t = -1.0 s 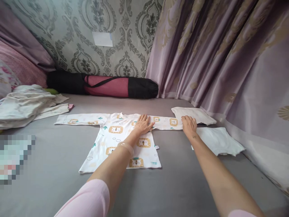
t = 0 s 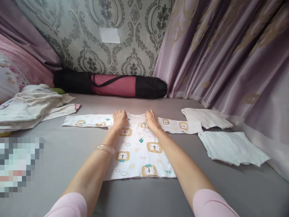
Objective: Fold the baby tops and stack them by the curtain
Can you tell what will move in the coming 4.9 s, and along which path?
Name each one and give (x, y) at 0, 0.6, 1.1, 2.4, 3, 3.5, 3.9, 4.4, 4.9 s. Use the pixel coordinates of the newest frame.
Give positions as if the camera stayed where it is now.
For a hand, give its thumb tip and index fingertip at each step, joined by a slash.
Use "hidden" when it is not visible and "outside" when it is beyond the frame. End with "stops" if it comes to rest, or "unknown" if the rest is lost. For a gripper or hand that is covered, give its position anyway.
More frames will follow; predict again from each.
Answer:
white lion-print baby top: (136, 142) (136, 142) (134, 143) (135, 139) (135, 139) (133, 142) (130, 143) (132, 143) (133, 147)
left hand: (125, 116)/(126, 115) (128, 116)/(128, 114) (175, 162)/(167, 158) (130, 157)/(133, 136) (108, 144)/(106, 132) (108, 152)/(103, 151) (104, 150)/(105, 147) (107, 151)/(101, 150) (125, 137)/(119, 136)
right hand: (147, 115)/(145, 115) (161, 118)/(158, 116) (167, 132)/(161, 130) (145, 154)/(144, 138) (160, 191)/(151, 182) (133, 143)/(132, 132) (126, 161)/(124, 145) outside/(101, 192) (173, 107)/(168, 106)

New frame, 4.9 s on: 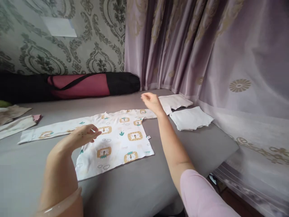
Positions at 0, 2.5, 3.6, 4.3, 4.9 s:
white lion-print baby top: (114, 140) (118, 136) stops
left hand: (103, 133)/(97, 135) (104, 109)/(112, 113) unknown
right hand: (142, 96)/(139, 96) (126, 99)/(120, 102) (127, 116)/(130, 111) (124, 117)/(129, 111) (97, 127)/(105, 118)

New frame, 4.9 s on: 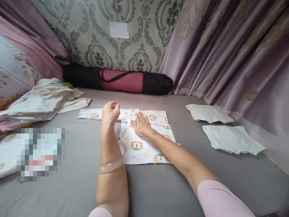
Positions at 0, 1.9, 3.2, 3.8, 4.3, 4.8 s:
right hand: (132, 121)/(137, 114) (156, 116)/(161, 111) (136, 112)/(132, 112) (121, 116)/(126, 110) (119, 119)/(126, 108) (161, 108)/(150, 112)

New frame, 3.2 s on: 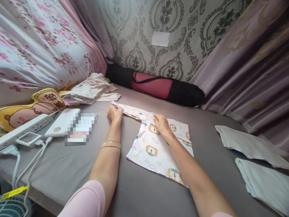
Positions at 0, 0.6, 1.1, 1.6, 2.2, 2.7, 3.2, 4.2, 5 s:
white lion-print baby top: (158, 142) (159, 142) (161, 143) (164, 145) (161, 145) stops
left hand: (120, 108)/(118, 108) (123, 96)/(122, 95) (142, 91)/(142, 91) (171, 107)/(173, 106) (148, 124)/(148, 119) (143, 126)/(147, 124) (144, 123)/(148, 121) (156, 123)/(154, 116) (149, 123)/(149, 118)
right hand: (157, 117)/(153, 117) (142, 118)/(148, 112) (141, 120)/(148, 111) (185, 121)/(172, 122) (167, 135)/(173, 121) (183, 131)/(181, 129) (188, 132)/(187, 126) (168, 129)/(172, 123) (173, 126)/(179, 122)

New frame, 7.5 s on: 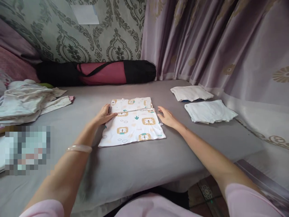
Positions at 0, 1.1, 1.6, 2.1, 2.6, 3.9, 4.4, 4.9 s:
white lion-print baby top: (132, 121) (133, 121) (131, 112) (134, 106) (133, 106) (130, 106) stops
right hand: (158, 114)/(157, 106) (165, 134)/(162, 137) (163, 108)/(161, 109) (155, 94)/(154, 94) (152, 97)/(152, 98) (130, 108)/(130, 102) (139, 107)/(140, 101) (150, 105)/(150, 100)

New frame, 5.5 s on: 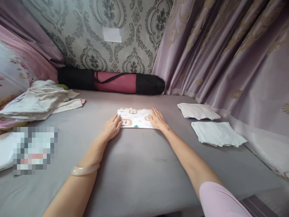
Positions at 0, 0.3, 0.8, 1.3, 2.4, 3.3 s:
right hand: (149, 116)/(152, 110) (150, 116)/(152, 112) (142, 116)/(144, 110) (135, 115)/(137, 109) (124, 113)/(126, 109) (113, 115)/(118, 110)

